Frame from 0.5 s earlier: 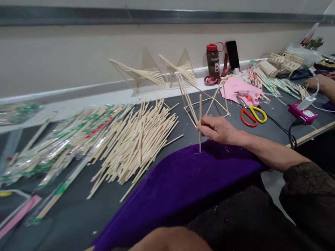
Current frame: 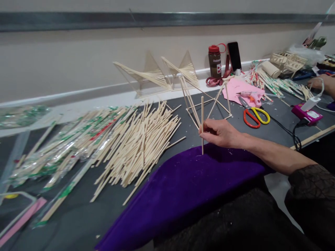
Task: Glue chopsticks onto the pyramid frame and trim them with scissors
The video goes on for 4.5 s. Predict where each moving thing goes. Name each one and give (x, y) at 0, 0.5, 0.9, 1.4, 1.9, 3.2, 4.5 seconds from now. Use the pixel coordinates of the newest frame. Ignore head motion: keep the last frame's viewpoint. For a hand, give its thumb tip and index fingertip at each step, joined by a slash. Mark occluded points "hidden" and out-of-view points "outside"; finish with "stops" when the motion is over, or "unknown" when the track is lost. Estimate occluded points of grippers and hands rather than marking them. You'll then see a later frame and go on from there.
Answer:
wooden chopstick: (203, 125) (208, 119) (211, 120) (210, 120) (209, 123) (203, 135) (211, 133)
right hand: (201, 135)/(205, 136) (203, 131)/(206, 135) (204, 132)/(210, 136) (205, 134)/(210, 136) (204, 136)/(207, 138) (203, 136)/(205, 140) (260, 101)/(259, 104)

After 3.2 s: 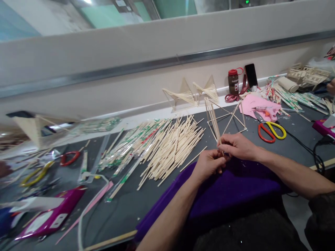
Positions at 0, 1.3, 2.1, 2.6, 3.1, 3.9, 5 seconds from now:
wooden chopstick: (220, 145) (227, 144) (227, 145) (228, 145) (228, 145) (228, 145) (217, 137)
pink hot glue gun: (263, 111) (263, 111) (263, 111) (269, 111) (268, 110) (280, 89) (233, 106)
left hand: (231, 159)/(224, 164) (232, 137)/(230, 136) (233, 138)/(231, 137) (234, 138)/(231, 137) (234, 139)/(232, 138) (233, 138)/(231, 138) (218, 132)/(223, 129)
right hand: (220, 146)/(222, 150) (276, 114)/(276, 118) (274, 114)/(274, 118) (274, 113)/(275, 117) (274, 114)/(275, 117) (282, 96)/(280, 99) (245, 113)/(243, 114)

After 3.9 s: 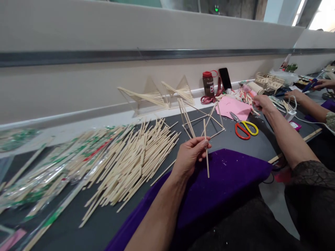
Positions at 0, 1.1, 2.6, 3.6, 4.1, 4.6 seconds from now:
wooden chopstick: (206, 148) (195, 141) (198, 141) (139, 133) stops
pink hot glue gun: (250, 93) (218, 104) (217, 105) (208, 119) (207, 124) (208, 123)
left hand: (212, 140)/(210, 140) (195, 135)/(200, 132) (199, 137)/(204, 134) (115, 125)/(120, 114) (120, 124)/(126, 114) (122, 125)/(123, 116)
right hand: (252, 99)/(251, 101) (221, 114)/(220, 115) (220, 114)/(224, 119) (215, 127)/(220, 129) (214, 132)/(226, 139) (215, 133)/(228, 139)

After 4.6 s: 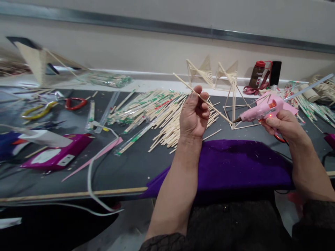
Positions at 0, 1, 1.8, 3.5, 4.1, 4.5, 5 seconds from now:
wooden chopstick: (203, 99) (203, 99) (205, 101) (226, 110) (237, 117) (239, 112) (247, 85)
pink hot glue gun: (263, 109) (263, 109) (303, 101) (279, 110) stops
left hand: (195, 88)/(197, 81) (195, 87)/(197, 80) (199, 95)/(205, 92) (227, 101)/(227, 103) (241, 110)/(241, 114) (241, 109)/(240, 114) (226, 81)/(228, 77)
right hand: (265, 120)/(272, 132) (264, 120)/(270, 132) (303, 97)/(300, 100) (286, 111)/(288, 111) (240, 107)/(238, 108) (241, 103)/(241, 107) (244, 73)/(251, 74)

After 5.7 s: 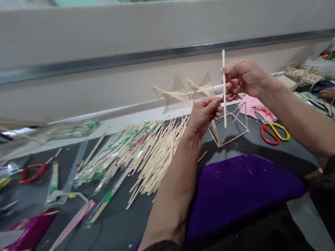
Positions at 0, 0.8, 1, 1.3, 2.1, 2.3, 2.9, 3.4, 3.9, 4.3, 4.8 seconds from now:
wooden chopstick: (225, 89) (289, 84) (278, 90) (247, 111) (220, 120) (221, 120) (221, 121) stops
left hand: (223, 99)/(223, 102) (238, 72)/(239, 64) unknown
right hand: (218, 70)/(226, 75) (284, 67)/(289, 71) (275, 76)/(278, 77) (239, 98)/(246, 100) (218, 110)/(215, 114) (220, 108)/(217, 112) (216, 109)/(214, 113) (215, 109)/(213, 114) (215, 110)/(213, 115) (216, 110)/(213, 114) (215, 110)/(211, 113)

